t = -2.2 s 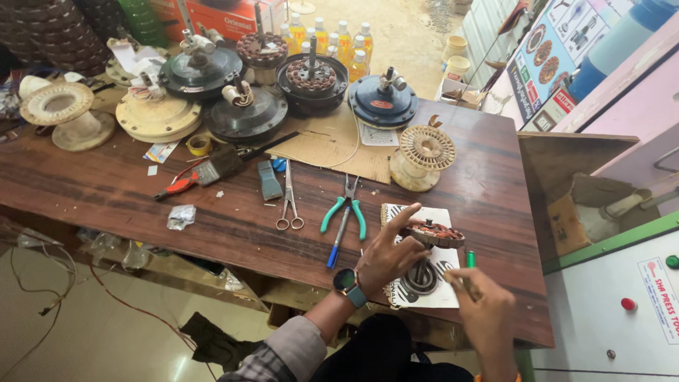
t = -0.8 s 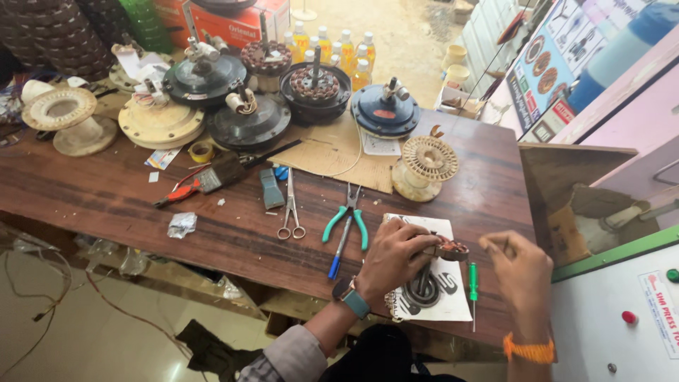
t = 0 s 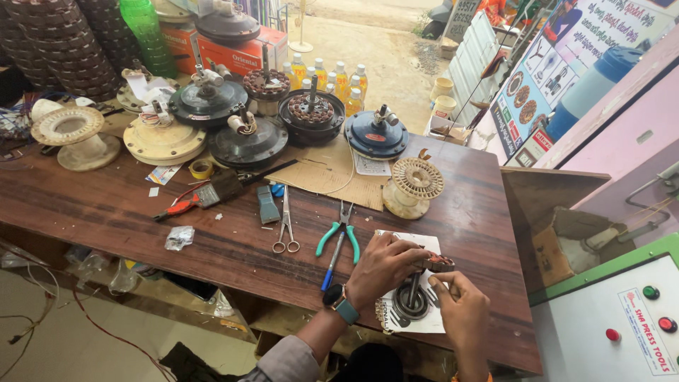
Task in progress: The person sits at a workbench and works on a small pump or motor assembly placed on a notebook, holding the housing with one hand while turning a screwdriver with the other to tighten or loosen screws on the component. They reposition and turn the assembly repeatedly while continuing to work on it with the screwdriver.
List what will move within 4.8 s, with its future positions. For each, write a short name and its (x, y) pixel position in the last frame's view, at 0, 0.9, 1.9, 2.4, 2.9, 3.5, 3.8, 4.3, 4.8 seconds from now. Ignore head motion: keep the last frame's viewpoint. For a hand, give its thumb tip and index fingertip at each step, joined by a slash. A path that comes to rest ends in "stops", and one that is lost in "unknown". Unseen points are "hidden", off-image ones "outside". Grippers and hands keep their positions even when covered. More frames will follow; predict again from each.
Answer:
left hand: (419, 271)/(428, 253) (419, 281)/(407, 274) (424, 270)/(427, 244) (425, 268)/(432, 255) (419, 285)/(424, 274) (423, 267)/(414, 266) (423, 267)/(415, 265) (428, 272)/(419, 255) (425, 275)/(433, 257)
right hand: (432, 281)/(438, 278) (433, 307)/(435, 301) (457, 241)/(462, 238) (443, 302)/(446, 296) (431, 303)/(431, 295) (430, 240)/(435, 240) (430, 238)/(433, 239) (437, 235)/(443, 235) (462, 291)/(461, 286)

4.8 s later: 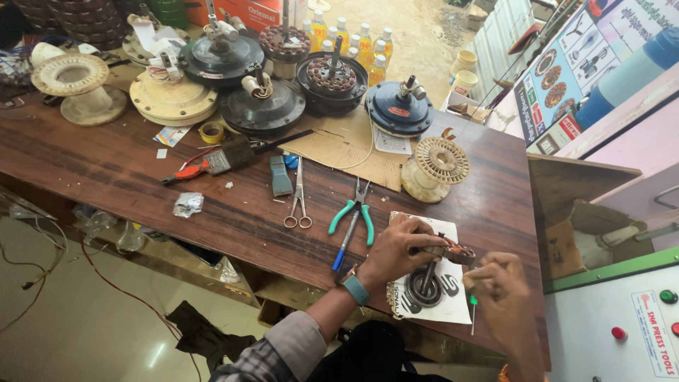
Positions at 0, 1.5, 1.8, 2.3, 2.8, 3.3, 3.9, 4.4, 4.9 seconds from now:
copper-wound motor stator with shaft: (450, 250) (437, 243) (442, 246) (451, 251) (448, 250) (445, 251) (440, 251) (437, 245) (439, 242)
left hand: (435, 260)/(446, 243) (435, 255)/(425, 252) (437, 255)/(426, 252) (440, 262)/(447, 243) (436, 259)/(442, 243) (433, 264)/(443, 243) (416, 263)/(434, 266) (430, 283)/(433, 277) (438, 263)/(431, 262)
right hand: (473, 280)/(471, 275) (442, 225)/(448, 225) (448, 223)/(454, 221) (487, 253)/(487, 253) (484, 240)/(481, 243) (462, 265)/(460, 266) (425, 298)/(426, 291) (433, 303)/(434, 295) (451, 267)/(456, 262)

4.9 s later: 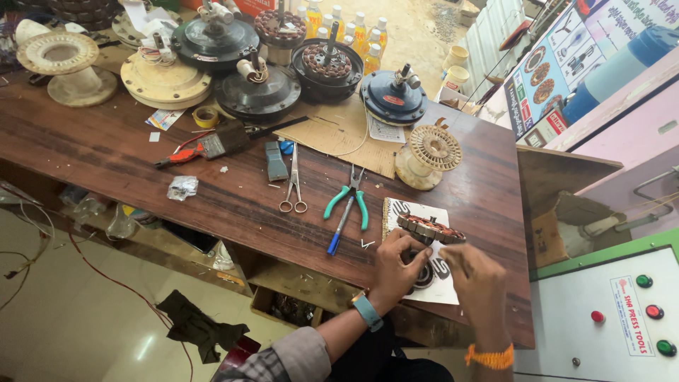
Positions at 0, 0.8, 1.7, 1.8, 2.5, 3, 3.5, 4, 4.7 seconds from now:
left hand: (430, 249)/(423, 248) (432, 244)/(417, 246) (436, 245)/(440, 226) (435, 244)/(440, 227) (413, 259)/(425, 253) (421, 243)/(411, 240) (423, 241)/(415, 239) (435, 244)/(441, 226) (430, 241)/(440, 225)
right hand: (442, 252)/(447, 248) (452, 210)/(456, 210) (444, 249)/(447, 249) (442, 250)/(445, 247) (419, 277)/(422, 272) (443, 240)/(447, 236) (430, 215)/(434, 214) (474, 242)/(478, 238) (426, 260)/(431, 257)

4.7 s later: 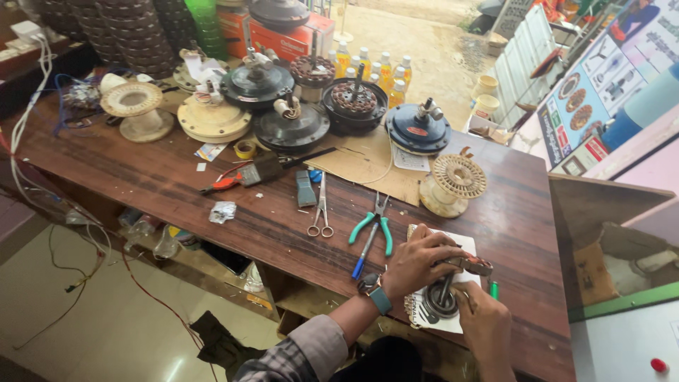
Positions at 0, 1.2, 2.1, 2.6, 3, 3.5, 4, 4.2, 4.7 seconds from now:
copper-wound motor stator with shaft: (468, 263) (451, 257) (465, 264) (462, 263) (448, 255) (463, 262) stops
left hand: (457, 270)/(467, 254) (448, 268)/(441, 264) (453, 270)/(458, 256) (450, 289)/(445, 278) (445, 270)/(436, 267) (452, 269)/(450, 245) (456, 273)/(464, 256) (450, 274)/(460, 256) (447, 287)/(438, 278)
right hand: (454, 290)/(459, 287) (459, 243)/(464, 241) (455, 305)/(460, 300) (456, 308)/(458, 302) (461, 248)/(466, 244) (483, 242)/(489, 240) (481, 303)/(485, 297) (450, 302)/(453, 297) (460, 309)/(462, 303)

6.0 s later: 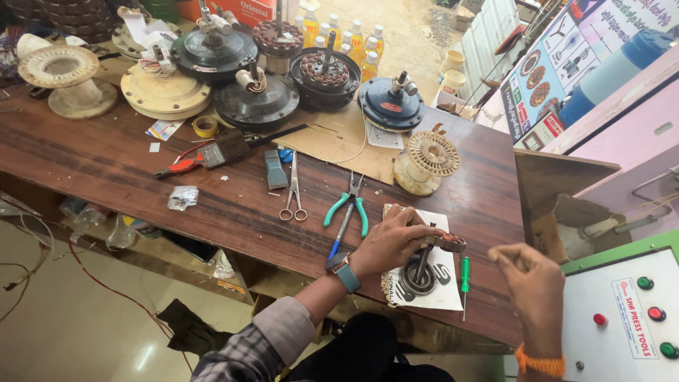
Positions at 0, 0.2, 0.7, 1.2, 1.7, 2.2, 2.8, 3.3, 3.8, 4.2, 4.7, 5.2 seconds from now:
copper-wound motor stator with shaft: (442, 241) (442, 240) (439, 238) (431, 236) (437, 236) (444, 242) (438, 239) (425, 234) (434, 237) (444, 241) (442, 239) (438, 237)
left hand: (427, 245)/(442, 232) (427, 246)/(443, 231) (411, 260)/(433, 257) (421, 248)/(412, 245) (430, 246)/(420, 237) (434, 248)/(439, 234) (421, 262)/(430, 259) (419, 247)/(409, 243) (431, 247)/(421, 243) (437, 251)/(439, 234) (434, 248)/(435, 232) (422, 248)/(442, 237)
right hand: (493, 256)/(496, 255) (474, 279)/(475, 273) (413, 296)/(416, 292) (444, 234)/(449, 232) (447, 211)/(453, 210) (478, 271)/(477, 268) (419, 300)/(421, 293) (442, 231)/(449, 229) (444, 212)/(449, 210) (489, 255)/(493, 250) (432, 277)/(437, 273) (419, 286)/(421, 283)

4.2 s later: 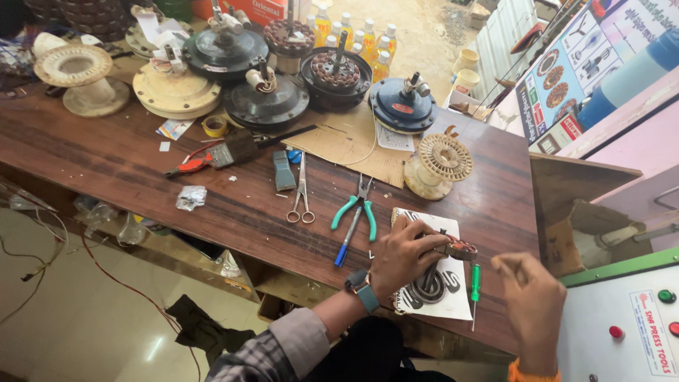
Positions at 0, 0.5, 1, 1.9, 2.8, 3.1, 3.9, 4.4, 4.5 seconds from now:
copper-wound motor stator with shaft: (454, 247) (451, 245) (447, 242) (436, 240) (452, 247) (450, 246) (447, 244) (438, 240) (438, 239)
left hand: (446, 257)/(449, 240) (443, 254)/(445, 237) (431, 253)/(452, 242) (430, 251)/(421, 249) (440, 252)/(447, 240) (439, 253)/(445, 238) (428, 261)/(424, 254) (433, 251)/(425, 249) (435, 251)/(427, 249)
right hand: (500, 263)/(504, 258) (441, 283)/(446, 279) (426, 291)/(429, 288) (446, 227)/(453, 226) (473, 293)/(470, 283) (438, 289)/(437, 280) (446, 288)/(446, 276) (448, 226)/(452, 221) (444, 223)/(447, 220)

